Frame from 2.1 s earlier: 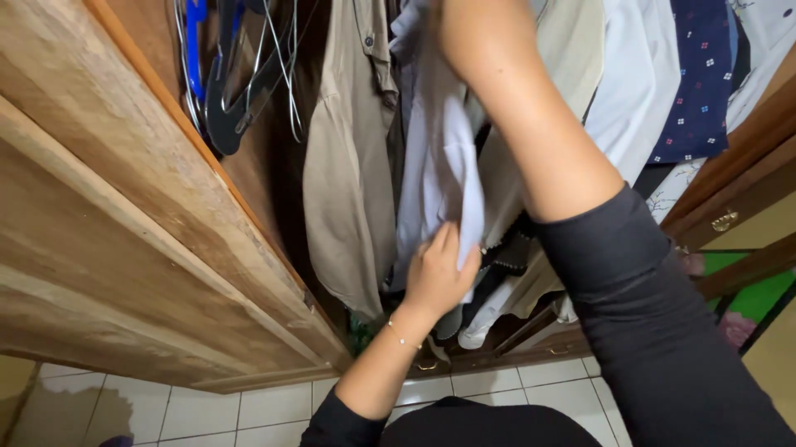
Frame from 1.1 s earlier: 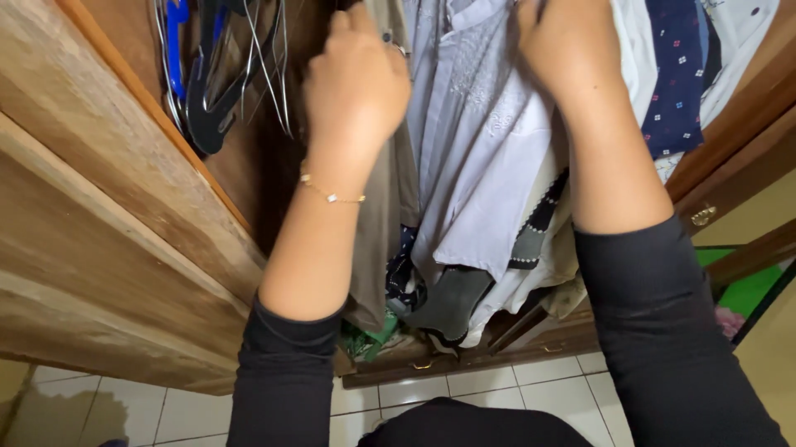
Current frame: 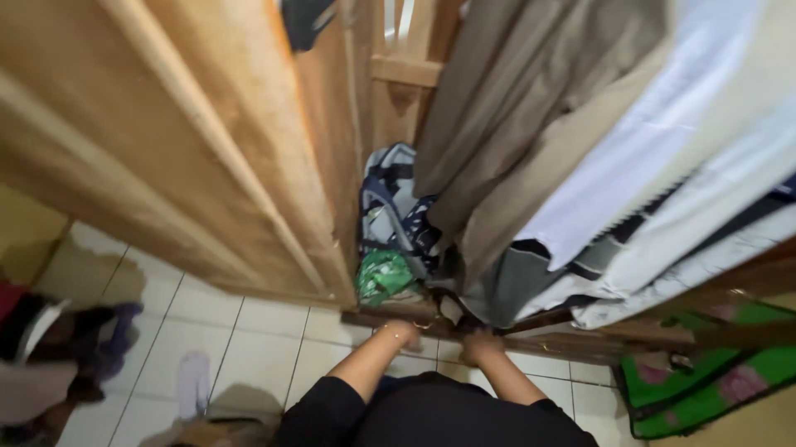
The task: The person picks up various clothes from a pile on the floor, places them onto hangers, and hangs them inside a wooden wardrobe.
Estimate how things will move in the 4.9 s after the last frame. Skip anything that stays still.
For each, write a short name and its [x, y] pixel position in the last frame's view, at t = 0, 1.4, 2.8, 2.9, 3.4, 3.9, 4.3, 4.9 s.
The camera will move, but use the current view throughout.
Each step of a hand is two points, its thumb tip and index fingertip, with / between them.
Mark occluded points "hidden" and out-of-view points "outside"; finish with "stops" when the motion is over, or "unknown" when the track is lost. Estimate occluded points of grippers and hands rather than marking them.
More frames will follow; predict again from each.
left hand: [437, 329]/[434, 305] outside outside outside outside outside outside outside
right hand: [455, 343]/[459, 317] outside outside outside outside outside outside/[276, 441] [268, 47]/[279, 51]

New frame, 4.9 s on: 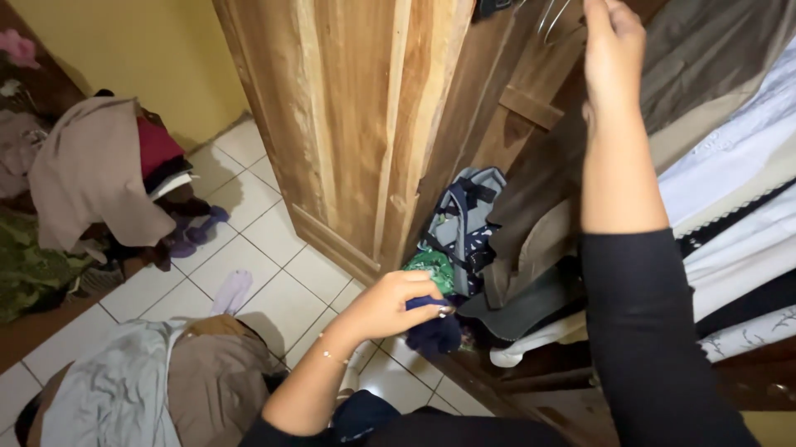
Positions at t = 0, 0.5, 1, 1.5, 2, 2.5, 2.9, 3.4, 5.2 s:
navy blue garment: [433, 330] [405, 335] [391, 317] [402, 309] [390, 317] [398, 317] [412, 310] [395, 315] [397, 323]
white wire hanger: hidden hidden hidden [638, 55] [656, 42] [644, 44] [660, 45] [689, 56] [673, 53]
left hand: [438, 312]/[435, 307] [439, 296]/[434, 289] [427, 286]/[421, 281] [428, 288]/[422, 281] [433, 288]/[427, 281] [436, 290]/[430, 282] [436, 290]/[430, 281] [436, 291]/[431, 283] [439, 300]/[434, 292]
right hand: outside/[589, 4] [661, 7]/outside outside [666, 31]/[688, 27] [652, 66]/[696, 50] [629, 73]/[671, 28] [644, 73]/[677, 35] [669, 76]/[694, 56] [698, 36]/[700, 50]

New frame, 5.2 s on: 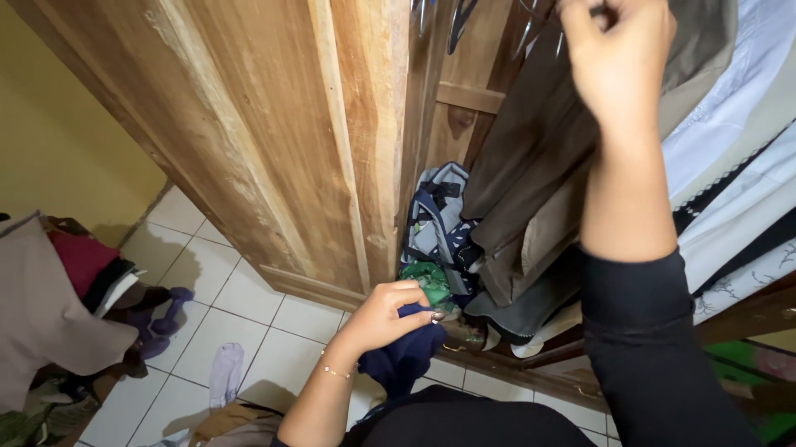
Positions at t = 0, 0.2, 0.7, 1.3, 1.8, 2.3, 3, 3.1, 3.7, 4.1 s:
navy blue garment: [402, 358] [405, 356] [404, 352] [431, 336] [459, 372] [391, 364] [356, 357] [358, 358] [384, 361] [372, 340]
white wire hanger: [557, 25] [539, 16] [568, 69] [483, 212] [481, 241] [412, 302] [385, 312] [388, 306] [362, 280] [339, 283]
left hand: [433, 316]/[425, 310] [430, 317]/[422, 311] [429, 310]/[417, 304] [461, 276]/[453, 226] [460, 312]/[456, 293] [334, 297]/[353, 241] [299, 298]/[329, 271] [327, 297]/[340, 270] [313, 302]/[332, 281] [302, 305]/[322, 290]
right hand: [574, 4]/[580, 17] outside/[577, 7] [592, 74]/[575, 55] [597, 301]/[565, 289] [558, 282]/[539, 253] [482, 300]/[460, 281] [443, 308]/[423, 305] [447, 307]/[426, 302] [437, 328]/[418, 302] [422, 321]/[408, 288]

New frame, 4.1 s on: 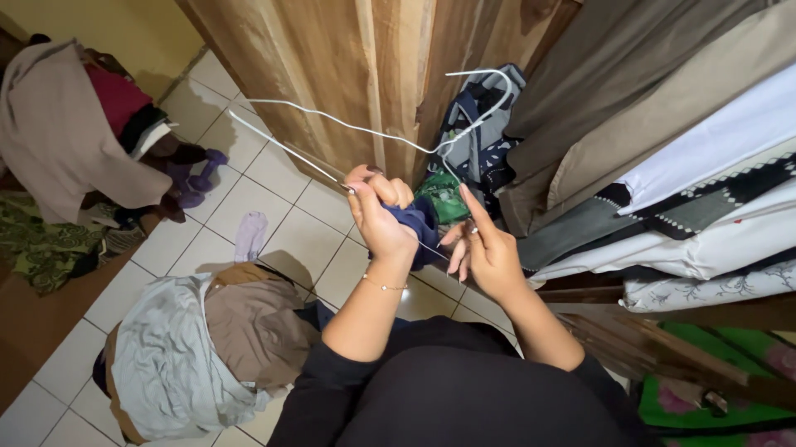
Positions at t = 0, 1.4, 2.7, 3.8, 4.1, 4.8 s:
navy blue garment: [418, 233] [373, 283] [376, 287] [415, 278] [410, 280] [410, 261]
white wire hanger: [392, 168] [446, 240] [432, 227] [413, 265] [418, 266] [425, 222]
left hand: [351, 183]/[374, 171] [401, 252]/[414, 241] [381, 238]/[389, 231] [355, 267]/[367, 271] [373, 269]/[386, 271] [347, 248]/[334, 220]
right hand: [471, 227]/[464, 189] [479, 226]/[480, 229] [404, 279]/[419, 233] [474, 267]/[486, 253] [458, 267]/[465, 256] [504, 226]/[496, 226]

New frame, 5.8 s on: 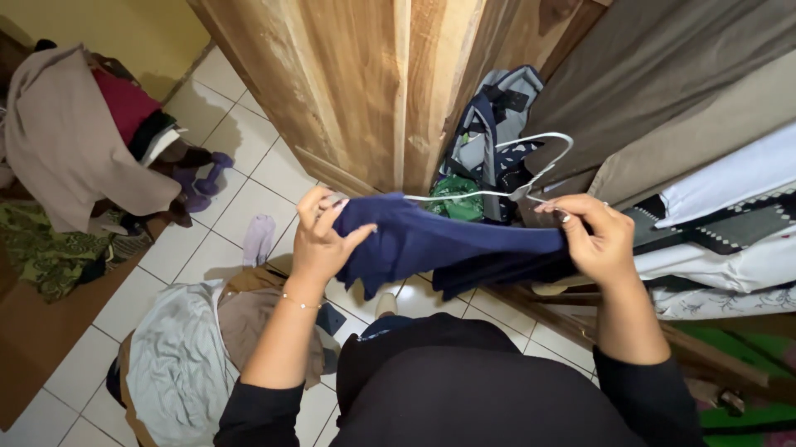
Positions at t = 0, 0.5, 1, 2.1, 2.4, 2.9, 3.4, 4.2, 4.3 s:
navy blue garment: [448, 248] [456, 245] [468, 245] [459, 247] [469, 254] [467, 251] [456, 248] [559, 244] [575, 249]
white wire hanger: [504, 199] [531, 190] [525, 206] [511, 216] [485, 213] [465, 206] [462, 207] [645, 167] [664, 170]
left hand: [373, 228]/[339, 202] [351, 210]/[344, 205] [390, 210]/[367, 192] [334, 199]/[338, 191] [410, 217]/[400, 204] [376, 200]/[374, 197] [373, 196]/[372, 193] [451, 138]/[452, 120] [466, 135]/[469, 116]
right hand: [561, 206]/[553, 204] [591, 207]/[582, 195] [593, 218]/[583, 206] [590, 226]/[566, 212] [559, 223]/[539, 212] [561, 246]/[555, 232] [561, 240]/[556, 228] [727, 257]/[721, 251] [744, 264]/[737, 258]

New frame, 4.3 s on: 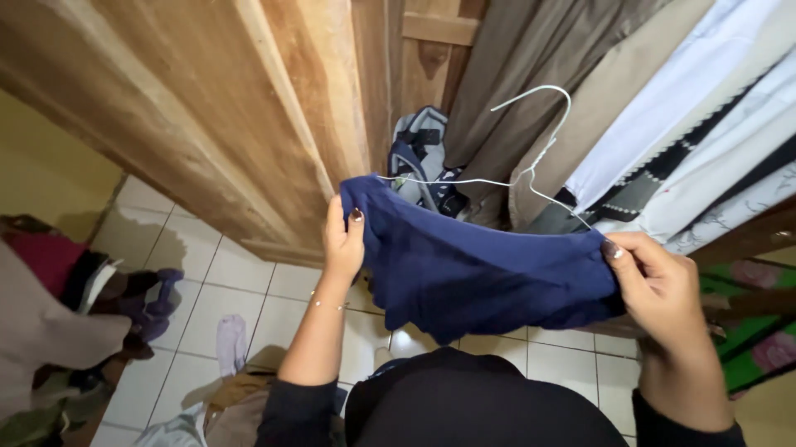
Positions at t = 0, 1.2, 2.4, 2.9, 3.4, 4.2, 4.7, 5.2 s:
navy blue garment: [479, 276] [523, 264] [499, 236] [502, 160] [506, 80] [463, 85] [463, 85] hidden
white wire hanger: [520, 186] [574, 188] [550, 77] hidden hidden hidden hidden hidden
left hand: [357, 206]/[354, 188] [470, 169]/[483, 165] [466, 78]/[472, 49] [421, 178]/[426, 158] [427, 209]/[423, 184] [403, 350]/[384, 332] outside outside
right hand: [612, 245]/[607, 241] [660, 253]/[657, 254] [600, 205]/[592, 194] unknown

